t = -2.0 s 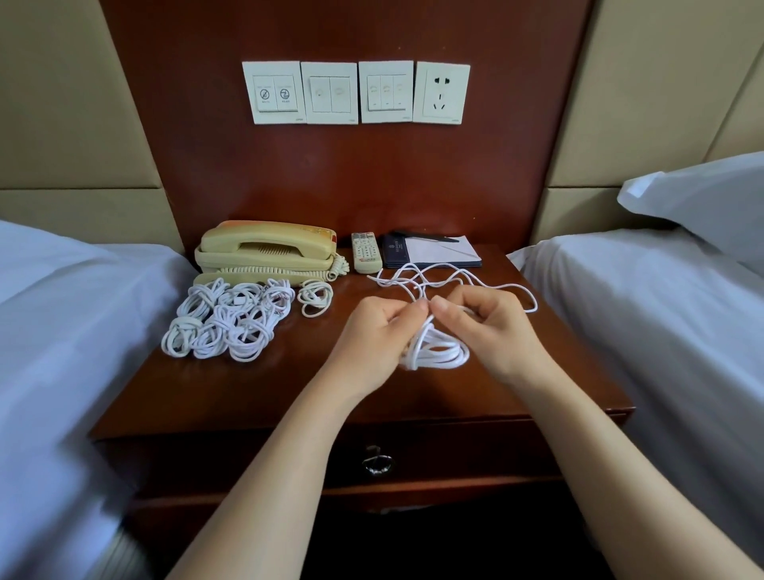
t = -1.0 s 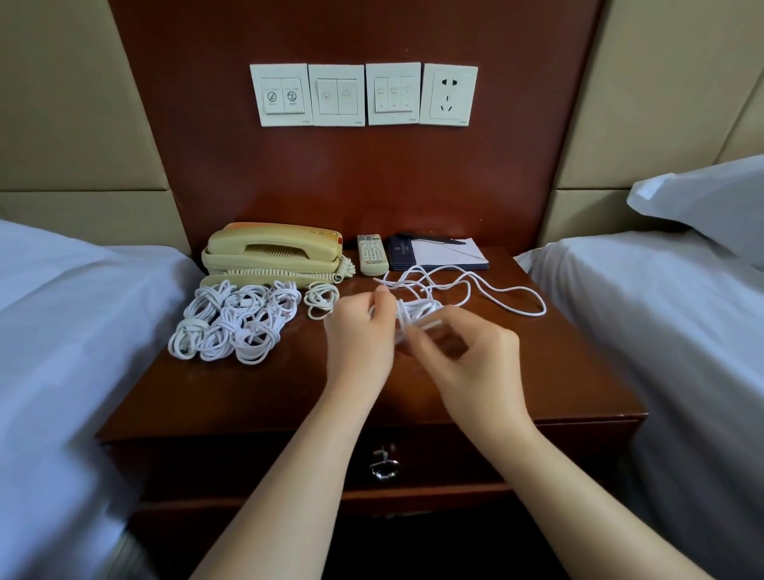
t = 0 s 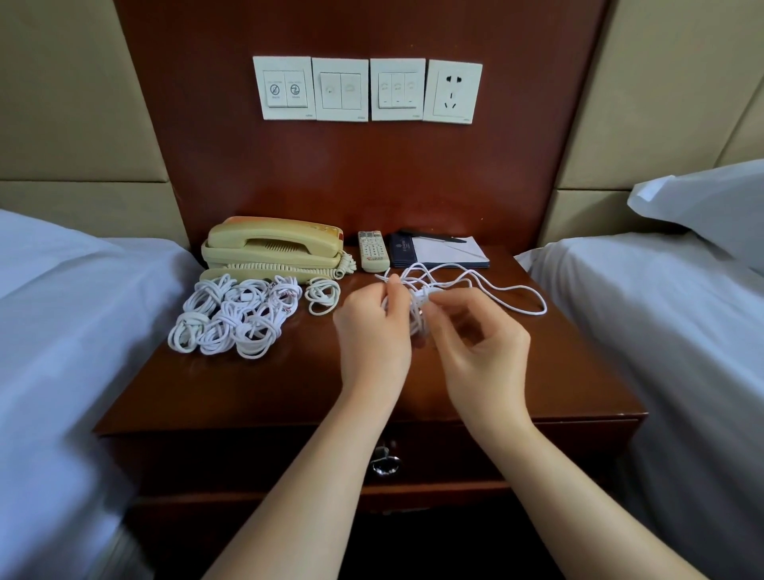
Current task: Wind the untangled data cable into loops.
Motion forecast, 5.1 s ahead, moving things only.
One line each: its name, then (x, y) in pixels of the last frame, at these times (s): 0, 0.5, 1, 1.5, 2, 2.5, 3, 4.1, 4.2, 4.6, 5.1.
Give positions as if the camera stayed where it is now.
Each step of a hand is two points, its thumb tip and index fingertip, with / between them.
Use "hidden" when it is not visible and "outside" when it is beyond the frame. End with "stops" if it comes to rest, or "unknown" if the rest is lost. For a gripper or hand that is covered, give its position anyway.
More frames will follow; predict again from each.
white data cable: (417, 306) (426, 306) (428, 313) (434, 309) (424, 314) (432, 320) (421, 322) (419, 330) (424, 329) (430, 327) (438, 324)
left hand: (392, 271)/(390, 321) (403, 283)/(424, 327) (414, 283)/(410, 334) (415, 279)/(438, 307) (443, 302)/(446, 313) (425, 305)/(438, 308) (418, 304)/(432, 309) (415, 298)/(436, 303) (417, 294)/(440, 300) (423, 296)/(435, 297) (443, 315)/(464, 306)
right hand: (430, 303)/(425, 299) (435, 303)/(433, 309) (423, 307)/(418, 318) (441, 309)/(437, 289) (432, 320)/(421, 318) (433, 324)/(428, 304) (440, 309)/(439, 318) (425, 308)/(426, 318) (431, 305)/(430, 305) (444, 308)/(440, 301) (450, 298)/(431, 310)

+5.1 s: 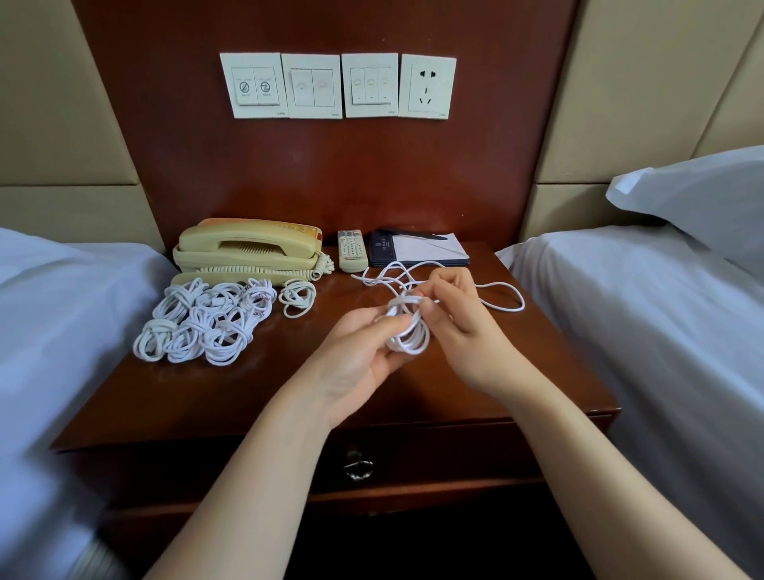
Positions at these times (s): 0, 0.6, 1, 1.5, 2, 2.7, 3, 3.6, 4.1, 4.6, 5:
white data cable: (408, 325) (397, 335) (406, 333) (411, 329) (419, 331) (424, 345) (423, 338) (411, 312) (361, 312) (288, 329) (273, 329)
left hand: (413, 315)/(433, 305) (404, 314)/(429, 321) (416, 339)/(444, 323) (422, 335)/(446, 324) (429, 334)/(455, 323) (410, 335)/(433, 335) (411, 329)/(437, 329) (414, 323)/(426, 304) (341, 309)/(356, 308) (266, 324)/(266, 314) (258, 320)/(257, 308)
right hand: (419, 298)/(401, 310) (410, 314)/(407, 322) (420, 312)/(412, 321) (421, 323)/(415, 330) (427, 330)/(425, 338) (425, 345)/(435, 331) (431, 334)/(446, 330) (435, 304)/(419, 299) (369, 304)/(359, 301) (287, 312)/(293, 314) (289, 318)/(285, 324)

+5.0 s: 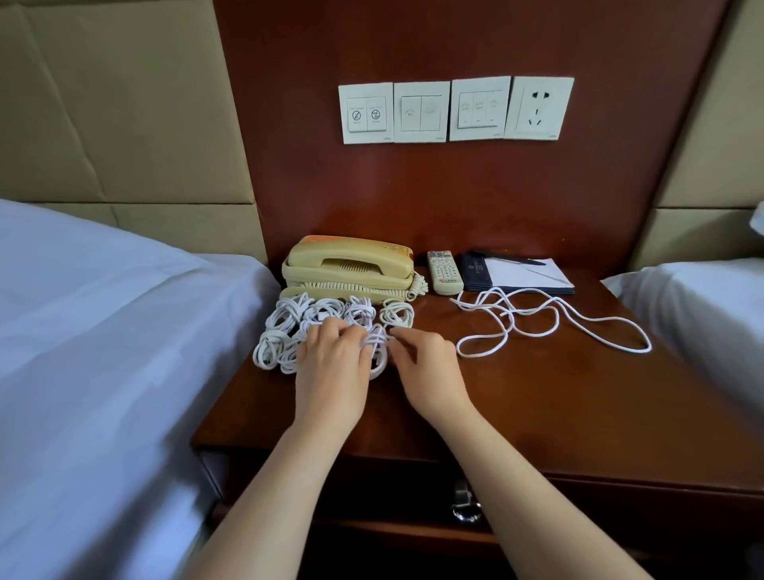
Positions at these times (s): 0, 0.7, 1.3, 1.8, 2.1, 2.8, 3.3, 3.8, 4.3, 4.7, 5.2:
white data cable: (531, 317) (532, 318) (551, 333) (539, 348) (556, 348) (554, 358) (548, 362) (549, 361) (544, 355) (571, 321) (572, 289)
left hand: (366, 340)/(363, 327) (494, 338)/(498, 319) (472, 324)/(470, 333) (480, 318)/(488, 352) (490, 323)/(507, 350) (501, 356)/(506, 334) (518, 375)/(500, 352) (522, 373)/(510, 322) (520, 356)/(511, 369) (421, 293)/(445, 308) (331, 292)/(349, 283)
right hand: (395, 340)/(389, 345) (505, 340)/(498, 353) (617, 316)/(640, 350) (633, 312)/(637, 330) (608, 314)/(581, 310) (538, 368)/(520, 324) (546, 353)/(540, 336) (549, 343)/(557, 349) (548, 335)/(549, 343) (613, 318)/(599, 330) (599, 306)/(594, 324)

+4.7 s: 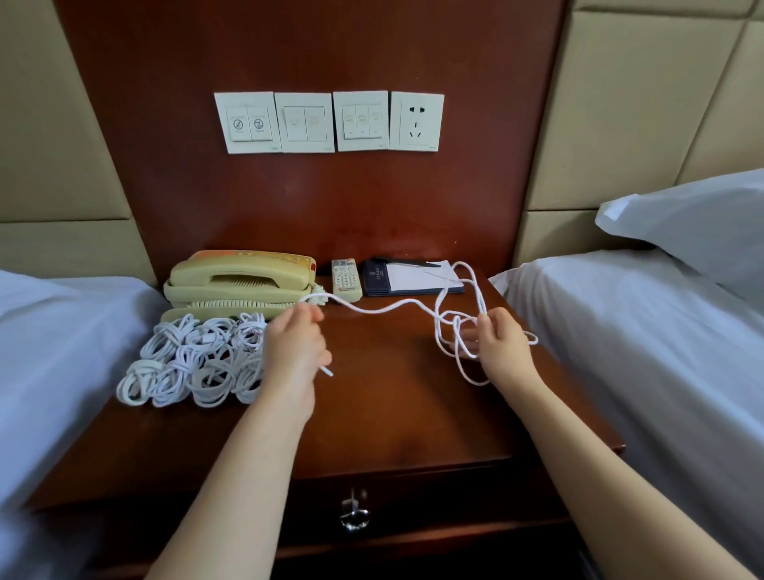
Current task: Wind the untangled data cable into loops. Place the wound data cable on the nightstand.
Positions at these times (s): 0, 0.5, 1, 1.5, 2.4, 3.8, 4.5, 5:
white data cable: (444, 318) (441, 288) (417, 282) (369, 295) (420, 316) (465, 339) (424, 380) (456, 369)
left hand: (300, 304)/(323, 317) (198, 312)/(213, 301) (185, 307)/(194, 300) (258, 276)/(270, 300) (351, 313)/(335, 365) (345, 314)/(341, 342) (369, 346)/(371, 386) (367, 310)/(367, 353)
right hand: (484, 311)/(474, 324) (474, 302)/(472, 318) (471, 278)/(463, 286) (382, 280)/(373, 263) (360, 343)/(367, 364) (360, 369)/(360, 399) (371, 331)/(376, 355) (382, 349)/(391, 379)

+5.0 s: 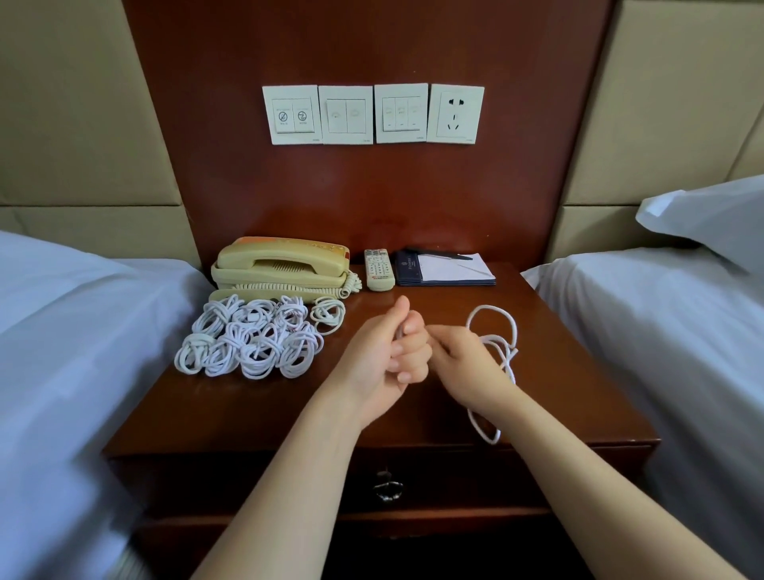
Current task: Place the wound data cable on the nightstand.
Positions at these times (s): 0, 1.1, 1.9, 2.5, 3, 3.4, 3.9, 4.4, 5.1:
white data cable: (492, 356) (442, 365) (441, 421) (429, 405) (451, 374) (443, 339) (421, 324) (417, 321) (385, 326)
left hand: (407, 296)/(409, 335) (428, 328)/(429, 364) (375, 296)/(377, 315) (343, 286)/(369, 310) (439, 321)/(439, 380) (405, 300)/(398, 337) (336, 294)/(335, 311) (374, 290)/(378, 321) (369, 283)/(378, 312)
right hand: (418, 335)/(426, 364) (425, 311)/(433, 333) (390, 363)/(407, 393) (394, 367)/(440, 383) (426, 337)/(473, 353) (449, 319)/(491, 343) (472, 362)/(485, 346) (455, 342)/(456, 326) (414, 349)/(427, 379)

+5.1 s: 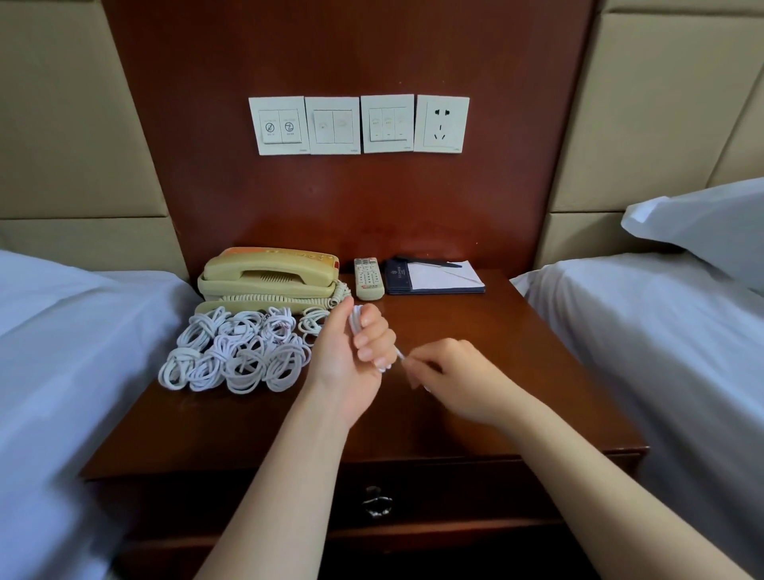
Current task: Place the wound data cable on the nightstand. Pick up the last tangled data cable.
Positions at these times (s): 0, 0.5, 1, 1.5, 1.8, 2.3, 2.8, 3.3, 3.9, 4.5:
white data cable: (372, 337) (380, 369) (421, 380) (423, 350) (417, 353) (382, 348) (396, 348) (421, 339) (401, 370) (391, 350)
left hand: (355, 294)/(364, 324) (353, 304)/(377, 333) (431, 344)/(433, 384) (432, 332)/(416, 366) (399, 327)/(387, 355) (366, 324)/(361, 348) (374, 317)/(382, 344) (355, 317)/(343, 338) (305, 314)/(287, 335) (361, 310)/(363, 345)
right hand: (403, 360)/(415, 390) (387, 370)/(402, 383) (418, 356)/(455, 364) (439, 312)/(445, 340) (437, 335)/(424, 336) (431, 325)/(409, 340) (409, 333)/(408, 352) (494, 304)/(488, 315) (519, 328)/(504, 323) (386, 343)/(377, 372)

